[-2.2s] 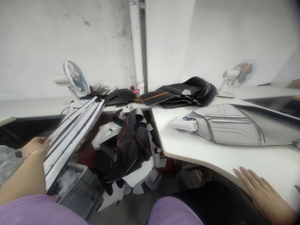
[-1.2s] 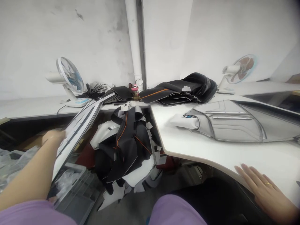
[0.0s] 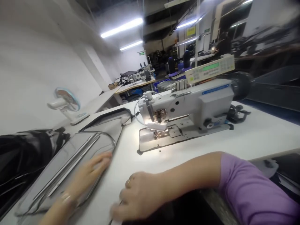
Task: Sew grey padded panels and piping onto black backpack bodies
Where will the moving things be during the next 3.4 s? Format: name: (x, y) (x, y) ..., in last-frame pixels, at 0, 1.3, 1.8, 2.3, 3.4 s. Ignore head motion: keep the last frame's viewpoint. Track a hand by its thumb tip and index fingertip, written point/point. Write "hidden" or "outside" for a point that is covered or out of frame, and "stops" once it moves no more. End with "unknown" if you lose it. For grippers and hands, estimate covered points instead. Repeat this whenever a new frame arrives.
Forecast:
grey padded panel: (77, 164) (117, 148) (112, 156) (120, 157) (126, 154)
long white edging strip: (114, 219) (148, 169) (149, 175) (162, 184) (164, 191)
left hand: (110, 158)/(109, 152) (148, 136)/(146, 140) (141, 137)/(144, 134) (151, 139)/(155, 137) (157, 152)/(157, 150)
right hand: (122, 210)/(116, 207) (143, 162)/(147, 156) (145, 155)/(144, 149) (155, 158)/(154, 153) (165, 182)/(164, 183)

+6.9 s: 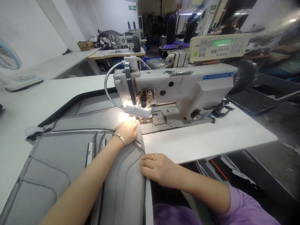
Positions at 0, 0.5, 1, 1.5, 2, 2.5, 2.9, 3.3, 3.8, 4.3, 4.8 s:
grey padded panel: (89, 156) (89, 154) (90, 153) (90, 149) (94, 137) (108, 118) (95, 142) (97, 133) (99, 131) (100, 131) (101, 126)
long white edging strip: hidden hidden (147, 198) (144, 189) (142, 171) (142, 186) (142, 198) (140, 185) (140, 177) (143, 178) (141, 175)
left hand: (135, 129)/(139, 124) (135, 128)/(138, 128) (136, 129)/(139, 127) (137, 132)/(140, 129) (134, 126)/(136, 129) (135, 128)/(137, 127) (136, 136)/(135, 133) (138, 131)/(133, 128) (137, 123)/(133, 124) (137, 132)/(139, 126) (138, 127)/(136, 130)

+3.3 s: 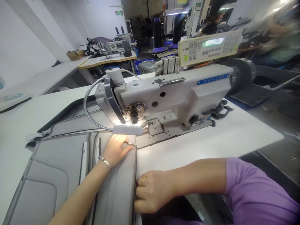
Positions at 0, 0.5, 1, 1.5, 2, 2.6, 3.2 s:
grey padded panel: (84, 159) (87, 155) (88, 156) (88, 150) (88, 147) (87, 145) (92, 148)
long white edging strip: (138, 218) (138, 206) (141, 207) (139, 203) (138, 194) stops
left hand: (133, 145)/(128, 143) (132, 136)/(128, 137) (132, 147)/(134, 140) (133, 141)/(131, 144) (136, 149)/(136, 142) (134, 161)/(137, 155) (129, 152)/(134, 146)
right hand: (137, 202)/(147, 201) (139, 183)/(147, 187) (141, 183)/(149, 188) (138, 182)/(144, 184) (139, 174)/(144, 178) (139, 173)/(142, 177) (139, 172)/(142, 175)

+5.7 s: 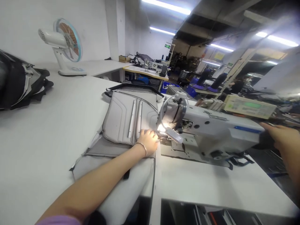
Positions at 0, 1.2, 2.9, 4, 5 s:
grey padded panel: (124, 137) (99, 147) (94, 142) (92, 145) (96, 145)
long white edging strip: (157, 178) (128, 188) (121, 190) (123, 189) (125, 185)
blue thread snips: hidden (228, 166) (223, 176) (143, 149) (149, 151)
left hand: (157, 142)/(156, 138) (138, 148)/(142, 145) (140, 155)/(138, 155) (143, 136)/(140, 139) (147, 133)/(143, 135)
right hand: (260, 121)/(257, 124) (173, 146)/(172, 148) (225, 181)/(222, 174) (139, 149)/(139, 149) (143, 151)/(145, 150)

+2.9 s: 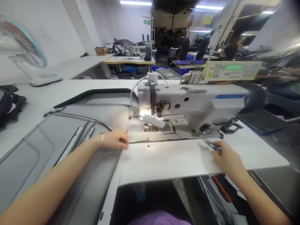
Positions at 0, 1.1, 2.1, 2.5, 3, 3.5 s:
grey padded panel: (73, 147) (71, 150) (74, 149) (76, 143) (79, 141) (76, 141)
long white edging strip: (114, 181) (115, 181) (117, 176) (116, 172) (117, 173) (120, 171)
blue thread snips: (212, 146) (128, 140) (134, 141) (164, 129) (175, 129) (186, 128)
left hand: (128, 147)/(127, 146) (128, 128)/(126, 131) (131, 124)/(128, 127) (135, 123)/(137, 124) (143, 122)/(144, 119) (142, 120)/(141, 117)
right hand: (215, 150)/(213, 144) (128, 141)/(129, 141) (132, 142)/(134, 140) (160, 130)/(160, 127) (155, 128)/(156, 125) (154, 131)/(155, 126)

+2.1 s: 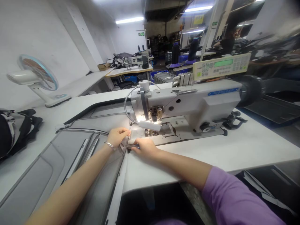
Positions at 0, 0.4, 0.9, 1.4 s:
grey padded panel: (80, 159) (82, 153) stops
long white edging strip: (120, 182) (121, 179) (122, 180) (125, 178)
blue thread snips: (134, 146) (163, 132) (174, 130) (185, 129)
left hand: (131, 130)/(128, 133) (135, 129)/(138, 129) (144, 128)/(145, 124) (142, 125)/(142, 123)
right hand: (133, 148)/(136, 146) (160, 133)/(160, 130) (155, 132)/(156, 129) (154, 135)/(155, 129)

